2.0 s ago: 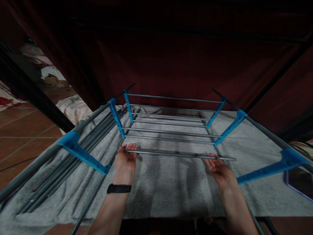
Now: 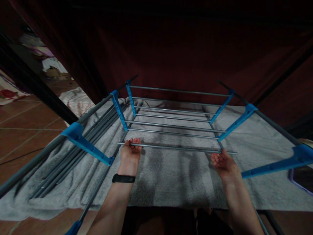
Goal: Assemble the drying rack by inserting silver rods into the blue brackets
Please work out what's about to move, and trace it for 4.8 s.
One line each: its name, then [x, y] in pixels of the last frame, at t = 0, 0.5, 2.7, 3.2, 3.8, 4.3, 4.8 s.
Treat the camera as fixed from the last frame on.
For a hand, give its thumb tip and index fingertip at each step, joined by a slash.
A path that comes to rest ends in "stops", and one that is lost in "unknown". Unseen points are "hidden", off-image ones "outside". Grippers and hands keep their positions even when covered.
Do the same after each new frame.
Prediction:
silver metal rod: [177, 148] [179, 148] [170, 147] [173, 143] [176, 149] [171, 148] [174, 148]
left hand: [129, 143]/[131, 141] [133, 143]/[134, 140] [148, 141]/[147, 140] [144, 141]/[145, 140] [136, 142]/[136, 139] [119, 139]/[115, 136] [118, 139]/[115, 134]
right hand: [222, 151]/[221, 152] [214, 152]/[216, 150] unknown

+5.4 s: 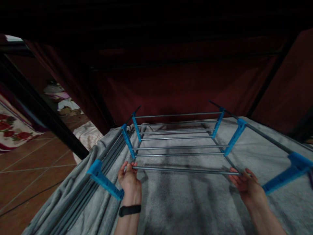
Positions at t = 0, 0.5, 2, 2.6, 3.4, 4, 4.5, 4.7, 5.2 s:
silver metal rod: [185, 170] [186, 170] [161, 152] [179, 150] [182, 174] [186, 174] [188, 173] stops
left hand: [130, 165]/[127, 163] [148, 165]/[145, 164] [169, 155]/[167, 149] [171, 160]/[175, 150] [181, 180]/[189, 172] [177, 179]/[186, 174] [167, 177]/[175, 173] stops
right hand: [239, 174]/[245, 170] [234, 172]/[233, 171] [203, 174]/[200, 174] [207, 175]/[206, 171] [214, 174]/[214, 172] [217, 173]/[217, 171] [220, 172]/[221, 171] [222, 173]/[222, 171] [224, 172]/[224, 171]

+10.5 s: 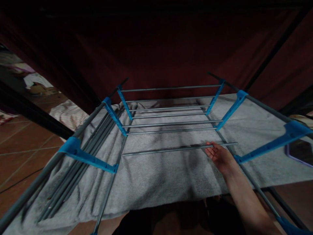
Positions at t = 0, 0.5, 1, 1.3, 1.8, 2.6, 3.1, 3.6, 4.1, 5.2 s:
silver metal rod: [181, 149] [181, 149] [182, 149] [183, 147] [181, 144] [173, 145] stops
right hand: [212, 145]/[212, 144] [212, 146]/[212, 144] [212, 145]/[212, 143] [213, 144]/[213, 143] [214, 144]/[215, 143] [213, 142]/[214, 142] [217, 141]/[217, 139] [225, 138]/[224, 137] [222, 133]/[222, 134] [216, 137]/[219, 138]

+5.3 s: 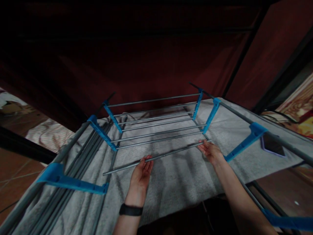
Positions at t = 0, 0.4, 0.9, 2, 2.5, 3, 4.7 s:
silver metal rod: [162, 155] [168, 153] [167, 155] [151, 150] [156, 149] [158, 150] [161, 151]
left hand: [145, 161]/[144, 159] [150, 160]/[148, 159] [151, 160]/[149, 159] [142, 154]/[140, 152] [143, 154]/[143, 150] [145, 154]/[144, 150] [146, 154]/[144, 150]

